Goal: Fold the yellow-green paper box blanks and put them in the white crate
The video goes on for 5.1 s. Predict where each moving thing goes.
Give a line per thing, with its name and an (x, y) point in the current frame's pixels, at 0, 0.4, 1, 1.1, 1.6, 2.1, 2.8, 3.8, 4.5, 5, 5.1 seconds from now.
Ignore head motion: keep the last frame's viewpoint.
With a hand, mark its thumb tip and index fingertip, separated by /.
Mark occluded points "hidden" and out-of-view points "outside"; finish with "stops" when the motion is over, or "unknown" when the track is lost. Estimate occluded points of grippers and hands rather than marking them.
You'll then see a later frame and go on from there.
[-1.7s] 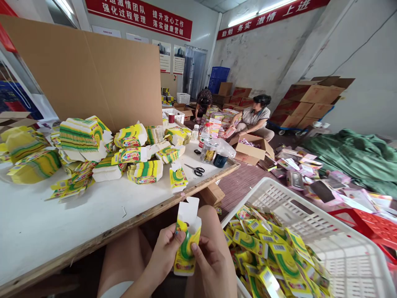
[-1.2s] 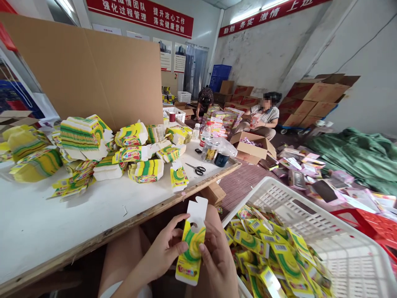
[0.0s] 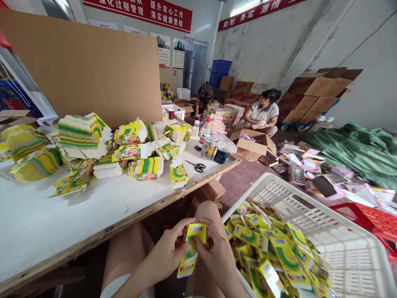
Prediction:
yellow-green paper box blank: (178, 172) (178, 172) (178, 172) (178, 172) (179, 172) (205, 212) (188, 229) (195, 251) (192, 245) (199, 235) (239, 216)
left hand: (189, 245)/(196, 219) (191, 242)/(194, 219) (200, 229)/(203, 214) (201, 229)/(204, 215) (181, 184)/(184, 176) (188, 247)/(200, 238) (187, 224)/(195, 224) (195, 246)/(194, 219) (192, 240)/(194, 217) (195, 220)/(197, 205) (191, 201)/(191, 185)
right hand: (196, 236)/(196, 219) (201, 232)/(201, 222) (210, 229)/(206, 219) (208, 230)/(204, 220) (235, 235)/(235, 232) (208, 226)/(205, 220) (195, 237)/(192, 230) (207, 230)/(203, 221) (196, 234)/(197, 220) (214, 225)/(219, 222) (241, 230)/(248, 232)

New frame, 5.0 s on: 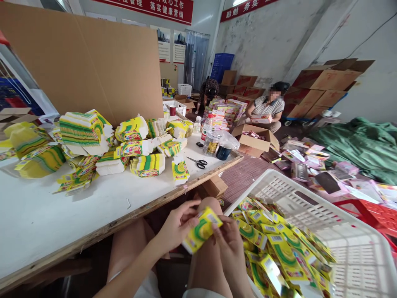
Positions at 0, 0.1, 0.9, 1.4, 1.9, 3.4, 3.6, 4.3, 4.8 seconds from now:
yellow-green paper box blank: (202, 230) (242, 212) hidden hidden hidden hidden hidden hidden hidden
yellow-green paper box blank: (180, 169) (180, 169) (208, 205) (200, 229) (198, 234) (196, 243) (194, 243) (193, 241) (222, 223)
left hand: (198, 216)/(199, 201) (193, 197)/(193, 181) (195, 244)/(203, 228) (194, 227)/(205, 223) (196, 241)/(208, 223) (194, 242)/(194, 211) (193, 237)/(197, 220) (194, 232)/(196, 213) (203, 212)/(204, 193)
right hand: (217, 221)/(222, 218) (244, 226)/(251, 227) (211, 222)/(211, 217) (200, 235)/(197, 231) (204, 233)/(196, 226) (209, 229)/(208, 215) (209, 230)/(201, 221) (199, 231)/(199, 218) (237, 228)/(242, 223)

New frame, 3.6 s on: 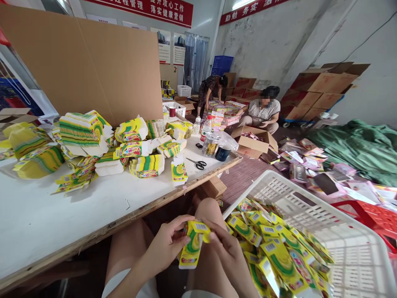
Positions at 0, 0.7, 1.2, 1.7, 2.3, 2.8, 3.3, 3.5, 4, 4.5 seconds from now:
yellow-green paper box blank: (193, 244) (192, 242) (220, 223) hidden hidden hidden hidden hidden hidden hidden
yellow-green paper box blank: (179, 171) (179, 171) (179, 171) (180, 173) (183, 231) (183, 235) (187, 246) (190, 248) (188, 240) (186, 243)
left hand: (192, 238)/(196, 220) (192, 233)/(195, 214) (202, 213)/(203, 194) (173, 190)/(181, 184) (179, 222)/(191, 214) (184, 222)/(189, 224) (185, 243)/(187, 221) (189, 250)/(187, 215) (185, 238)/(191, 217) (187, 240)/(190, 217)
right hand: (207, 231)/(200, 222) (197, 232)/(198, 219) (235, 228)/(240, 224) (211, 227)/(204, 225) (192, 231)/(191, 225) (187, 234)/(187, 236) (197, 234)/(194, 224) (202, 229)/(199, 225) (190, 233)/(192, 217) (191, 232)/(194, 217)

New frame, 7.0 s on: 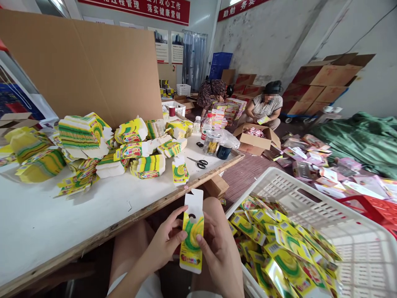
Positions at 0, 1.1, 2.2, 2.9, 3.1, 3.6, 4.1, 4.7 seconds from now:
yellow-green paper box blank: (192, 234) (191, 243) hidden hidden hidden hidden hidden hidden
yellow-green paper box blank: (180, 171) (180, 171) (181, 172) (187, 222) (184, 224) (189, 239) (191, 247) (192, 250)
left hand: (188, 231)/(187, 208) (191, 238)/(194, 216) (176, 190)/(183, 185) (184, 223)/(196, 222) (184, 220)/(191, 221) (187, 236)/(186, 216) (190, 239)/(192, 219) (193, 241)/(195, 219)
right hand: (196, 234)/(199, 214) (198, 231)/(197, 217) (216, 225)/(212, 223) (196, 232)/(195, 229) (192, 234)/(191, 235) (198, 232)/(197, 218) (209, 224)/(203, 217) (195, 234)/(196, 219)

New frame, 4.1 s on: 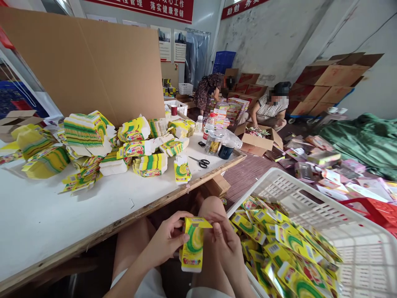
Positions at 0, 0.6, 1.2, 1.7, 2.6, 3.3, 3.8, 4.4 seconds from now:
yellow-green paper box blank: (194, 244) (195, 247) (196, 247) (207, 229) hidden hidden hidden hidden
yellow-green paper box blank: (182, 171) (182, 171) (182, 171) (182, 171) (183, 170) (192, 223) (184, 236) (194, 223)
left hand: (193, 236)/(194, 218) (196, 238)/(197, 218) (193, 234)/(195, 216) (197, 218)/(199, 200) (178, 181)/(185, 176) (179, 235)/(180, 210) (185, 230)/(190, 223) (192, 230)/(185, 214)
right hand: (211, 222)/(205, 216) (197, 232)/(198, 217) (198, 229)/(196, 220) unknown

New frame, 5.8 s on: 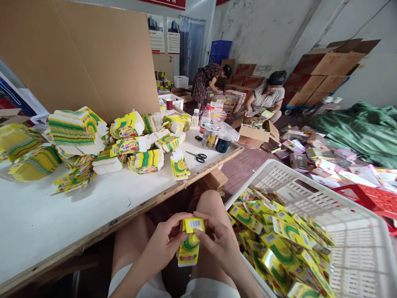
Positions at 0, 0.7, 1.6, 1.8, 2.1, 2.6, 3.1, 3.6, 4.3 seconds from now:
yellow-green paper box blank: (179, 166) (179, 166) (181, 165) (180, 165) (196, 192) (189, 227) (190, 222) (193, 243) (190, 244)
left hand: (188, 232)/(193, 217) (187, 233)/(190, 214) (185, 179)/(185, 166) (181, 178)/(185, 172) (185, 209)/(198, 202) (181, 218)/(195, 212) (187, 215)/(188, 209) (189, 243)/(187, 222) (189, 238)/(192, 216)
right hand: (198, 226)/(193, 214) (193, 230)/(192, 216) (217, 224)/(213, 223) (213, 223)/(207, 224) (214, 213)/(205, 210) (196, 229)/(194, 226) (192, 225)/(193, 231) (200, 226)/(194, 230) (196, 230)/(193, 216)

